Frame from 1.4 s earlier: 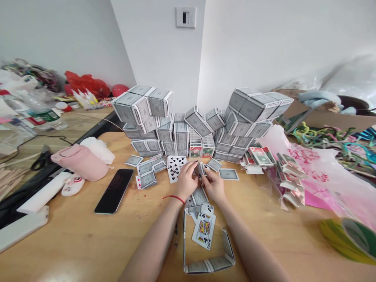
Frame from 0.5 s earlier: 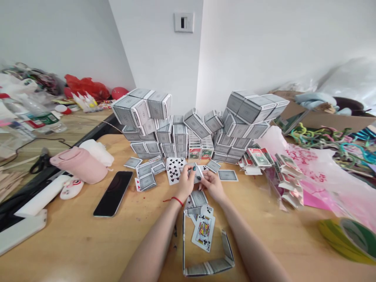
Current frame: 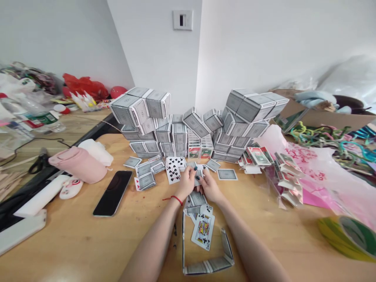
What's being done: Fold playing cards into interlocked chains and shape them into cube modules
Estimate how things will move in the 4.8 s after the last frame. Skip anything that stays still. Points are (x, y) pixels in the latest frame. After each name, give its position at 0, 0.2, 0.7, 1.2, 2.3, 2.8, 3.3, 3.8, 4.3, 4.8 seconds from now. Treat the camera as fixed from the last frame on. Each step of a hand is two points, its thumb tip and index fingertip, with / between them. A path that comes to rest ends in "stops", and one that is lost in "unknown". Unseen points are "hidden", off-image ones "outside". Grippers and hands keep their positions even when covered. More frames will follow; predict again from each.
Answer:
chain of interlocked playing cards: (196, 269) (196, 269) (196, 269) (196, 269) (201, 270) (185, 239) (182, 237) (183, 226) stops
folded grey-backed card: (198, 198) (198, 198) (198, 198) (198, 198) (196, 195) (212, 175) stops
king of clubs card: (203, 231) (203, 231) (203, 231) (203, 231) (203, 231) (199, 218) (203, 194) (204, 181) (200, 185) (200, 184)
clubs number card: (206, 211) (206, 211) (206, 211) (206, 211) (206, 211) (191, 204) (199, 190) (200, 194) hidden hidden
left hand: (195, 170)/(194, 175) (194, 169)/(195, 176) (184, 165)/(189, 173) (180, 173)/(181, 162) (183, 217)/(198, 201) (169, 193)/(172, 178) (176, 191)/(181, 185) (181, 182)/(186, 178) (181, 181)/(187, 177) (183, 183)/(190, 177)
right hand: (198, 177)/(200, 179) (199, 175)/(201, 180) (207, 170)/(206, 176) (206, 176)/(205, 166) (198, 205)/(194, 189) (204, 217)/(196, 191) (205, 198)/(205, 186) (208, 183)/(209, 184) (204, 185)/(203, 188) (207, 186)/(203, 187)

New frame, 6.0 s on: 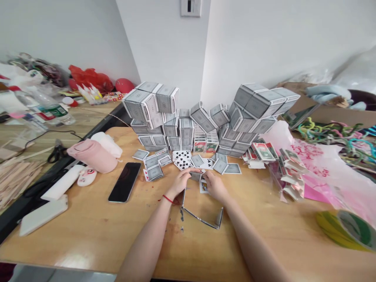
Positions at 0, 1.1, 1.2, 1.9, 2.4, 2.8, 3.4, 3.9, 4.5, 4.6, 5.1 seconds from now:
chain of interlocked playing cards: (190, 213) (190, 213) (191, 213) (194, 212) (193, 220) (193, 222) (194, 223) (192, 224) (190, 220) (190, 220) (190, 214)
king of clubs card: (203, 176) (202, 175) (201, 174) (203, 168) (201, 167) (201, 168) (202, 172) (202, 178) (200, 177) (200, 177) (208, 169)
left hand: (190, 176)/(201, 172) (192, 175)/(199, 170) (192, 175)/(197, 169) (197, 175)/(198, 171) (196, 173)/(196, 168) (196, 173)/(197, 169) (194, 174)/(197, 174) (196, 178)/(199, 181) (195, 175)/(198, 173) (197, 175)/(196, 178) (197, 173)/(201, 170)
right hand: (206, 179)/(203, 179) (205, 177)/(201, 169) (205, 178)/(202, 169) (206, 173)/(207, 175) (204, 172)/(203, 171) (205, 173)/(203, 172) (208, 174)/(202, 173) (204, 175)/(201, 181) (201, 177)/(199, 181) (202, 176)/(199, 181) (215, 169)/(211, 173)

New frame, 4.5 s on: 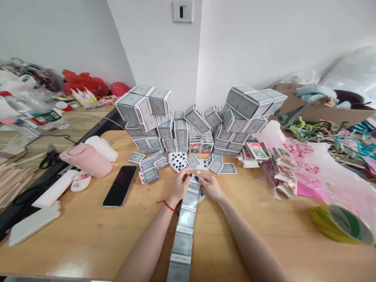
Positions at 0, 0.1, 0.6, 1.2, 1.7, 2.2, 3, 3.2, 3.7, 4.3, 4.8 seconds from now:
chain of interlocked playing cards: (186, 222) (186, 222) (186, 216) (181, 215) (180, 221) (179, 219) (181, 219) (182, 219) (180, 217) (181, 220) (185, 222)
folded grey-backed card: (216, 166) (216, 166) (216, 166) (216, 166) (216, 166) (216, 167) (200, 173) stops
king of clubs card: (195, 179) (195, 179) (203, 170) (199, 169) hidden hidden hidden hidden hidden hidden hidden
left hand: (190, 177)/(193, 174) (193, 176)/(192, 180) (192, 174)/(197, 171) (191, 173)/(195, 171) (189, 176)/(195, 171) (182, 173)/(187, 168) (182, 173)/(186, 166) (182, 172)/(185, 166) (181, 172)/(184, 166) (184, 173)/(188, 169) (186, 174)/(192, 170)
right hand: (197, 178)/(195, 182) (197, 177)/(195, 182) (210, 169)/(206, 174) (204, 174)/(205, 165) (201, 177)/(198, 176) (214, 172)/(222, 161) (205, 175)/(206, 173) (205, 175)/(208, 175) (204, 176)/(207, 177) (205, 175)/(207, 176) (208, 176)/(202, 172)

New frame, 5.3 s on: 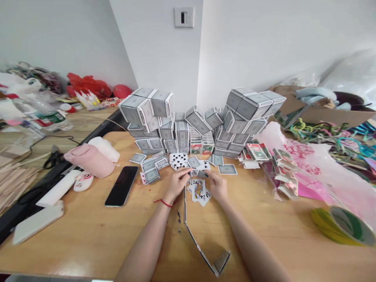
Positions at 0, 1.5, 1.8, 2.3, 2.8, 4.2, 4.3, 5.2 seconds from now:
chain of interlocked playing cards: (186, 222) (189, 221) (190, 219) (193, 217) (193, 215) (190, 198) (190, 199) (190, 205)
folded grey-backed card: (200, 174) (197, 175) (197, 173) (192, 173) (191, 172) hidden hidden hidden
court playing card: (199, 190) (199, 190) (199, 190) (201, 190) (210, 171) (206, 181) stops
left hand: (188, 175)/(194, 170) (189, 179)/(195, 172) (186, 177)/(192, 168) (183, 176)/(190, 168) (183, 175)/(189, 166) (167, 168)/(167, 161) (169, 168)/(170, 161) (184, 175)/(192, 175)
right hand: (211, 177)/(203, 172) (203, 178)/(199, 174) (203, 179)/(204, 172) (200, 193)/(203, 182) (213, 173)/(214, 174) (220, 201)/(214, 180) (219, 199)/(214, 179) (210, 184)/(205, 175)

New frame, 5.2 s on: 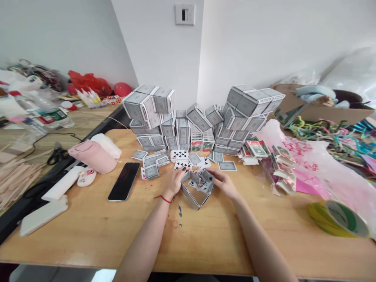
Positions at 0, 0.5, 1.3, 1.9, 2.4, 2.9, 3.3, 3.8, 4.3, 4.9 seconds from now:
chain of interlocked playing cards: (191, 199) (195, 194) (200, 205) (204, 205) (212, 212) (214, 216) (215, 216) (214, 217) (209, 214) (207, 215)
court playing card: (205, 177) (202, 178) (201, 174) (202, 170) (196, 169) (195, 168) (195, 168) (196, 169) (197, 173) (201, 174)
left hand: (185, 170)/(193, 171) (186, 178)/(191, 170) (193, 172)/(194, 170) (196, 173)/(195, 174) (185, 169)/(187, 168) (184, 169)/(187, 167) (184, 170)/(187, 168) (185, 170)/(187, 168) (187, 172)/(191, 171) (192, 174)/(197, 173)
right hand: (211, 179)/(206, 171) (219, 178)/(214, 174) (217, 176)/(211, 172) (216, 172)/(213, 169) (216, 172)/(213, 170) (215, 174)/(212, 171) (215, 174)/(212, 171) (215, 174)/(212, 171) (213, 174)/(210, 172) (212, 175)/(208, 173)

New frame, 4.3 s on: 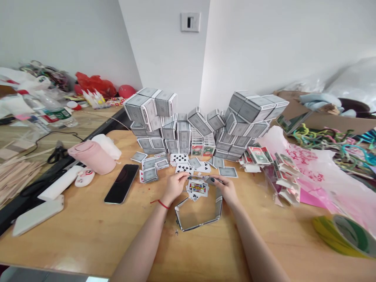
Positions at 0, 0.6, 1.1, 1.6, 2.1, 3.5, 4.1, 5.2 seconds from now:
court playing card: (197, 178) (200, 180) (200, 180) (201, 181) (201, 182) stops
left hand: (186, 177)/(190, 176) (191, 179)/(197, 178) (192, 180)/(197, 179) (191, 181)/(197, 178) (192, 181)/(198, 179) (198, 182)/(203, 182) (197, 181)/(200, 181) (201, 182)/(205, 178)

